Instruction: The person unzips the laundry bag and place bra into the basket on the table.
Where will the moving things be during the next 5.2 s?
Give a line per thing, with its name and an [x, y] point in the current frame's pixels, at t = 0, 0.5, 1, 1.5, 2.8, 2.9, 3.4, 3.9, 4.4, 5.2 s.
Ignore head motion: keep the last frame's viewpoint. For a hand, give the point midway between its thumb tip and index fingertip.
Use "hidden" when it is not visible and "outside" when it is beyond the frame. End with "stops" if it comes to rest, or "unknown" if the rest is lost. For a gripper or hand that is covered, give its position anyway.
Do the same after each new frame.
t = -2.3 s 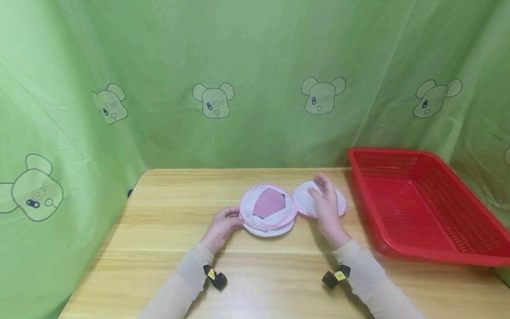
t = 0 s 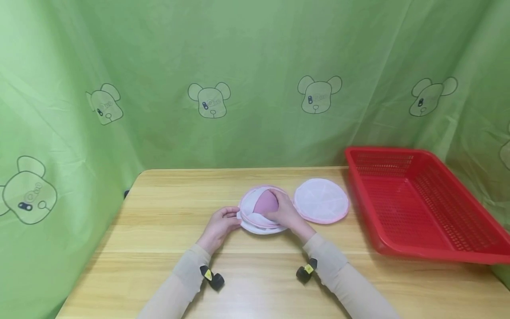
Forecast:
pink bra with black straps: [267, 202] [268, 202] [271, 201] [270, 200] [270, 196] [270, 195] [271, 194] [271, 192] [272, 190] [275, 183]
right hand: [279, 201] [280, 200] [285, 199] [287, 198] [288, 196] [288, 195] [289, 194] [290, 194] [291, 193] [293, 189]

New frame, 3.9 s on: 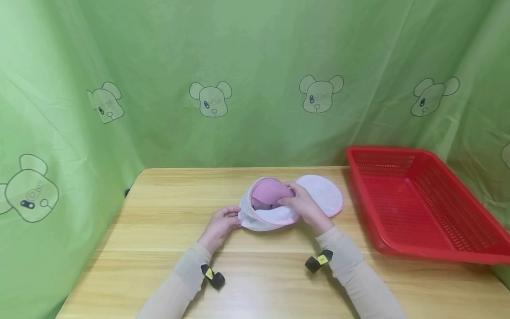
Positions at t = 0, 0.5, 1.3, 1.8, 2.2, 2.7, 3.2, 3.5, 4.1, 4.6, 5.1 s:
pink bra with black straps: [272, 191] [273, 190] [276, 182] [278, 180] [281, 178] [284, 176] [285, 174] [287, 173] [288, 172] [289, 169] [290, 167]
right hand: [290, 194] [291, 192] [294, 189] [295, 187] [298, 184] [300, 182] [301, 181] [304, 179] [304, 178] [306, 175] [306, 172]

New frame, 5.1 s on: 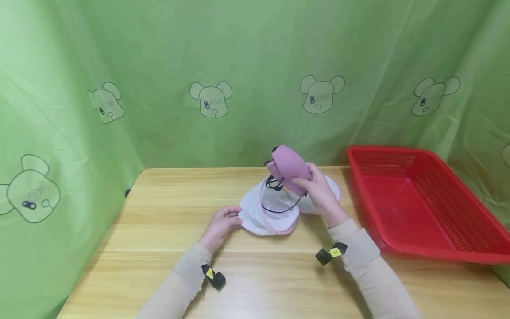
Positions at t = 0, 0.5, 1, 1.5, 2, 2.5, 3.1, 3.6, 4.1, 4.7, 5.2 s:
pink bra with black straps: [290, 167] [292, 163] [296, 158] [301, 152] [304, 148] [309, 144] [319, 143] [332, 145] [342, 146] [353, 148] [364, 150]
right hand: [307, 172] [309, 168] [314, 164] [319, 157] [322, 152] [327, 149] [336, 147] [349, 148] [359, 149] [368, 153] [378, 155]

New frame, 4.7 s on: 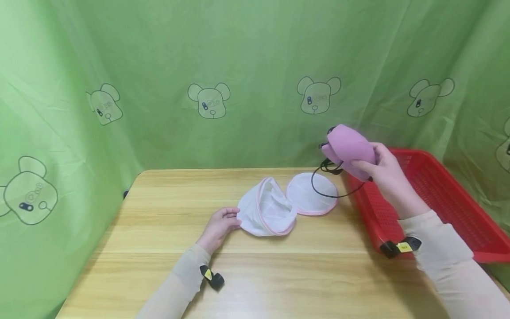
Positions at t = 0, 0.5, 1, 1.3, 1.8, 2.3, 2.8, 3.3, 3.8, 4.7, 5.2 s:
pink bra with black straps: [350, 149] [361, 150] [371, 150] [378, 151] [391, 152] [400, 153] [404, 154] [404, 155] [403, 155] [396, 154] [393, 155]
right hand: [365, 153] [374, 155] [385, 156] [391, 156] [404, 158] [414, 158] [418, 159] [419, 160] [416, 160] [408, 159] [405, 160]

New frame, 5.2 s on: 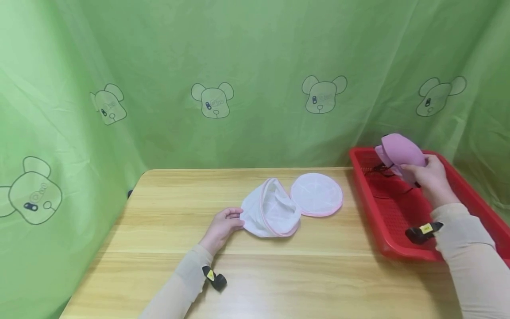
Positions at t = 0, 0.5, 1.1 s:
pink bra with black straps: [402, 155] [398, 157] [395, 164]

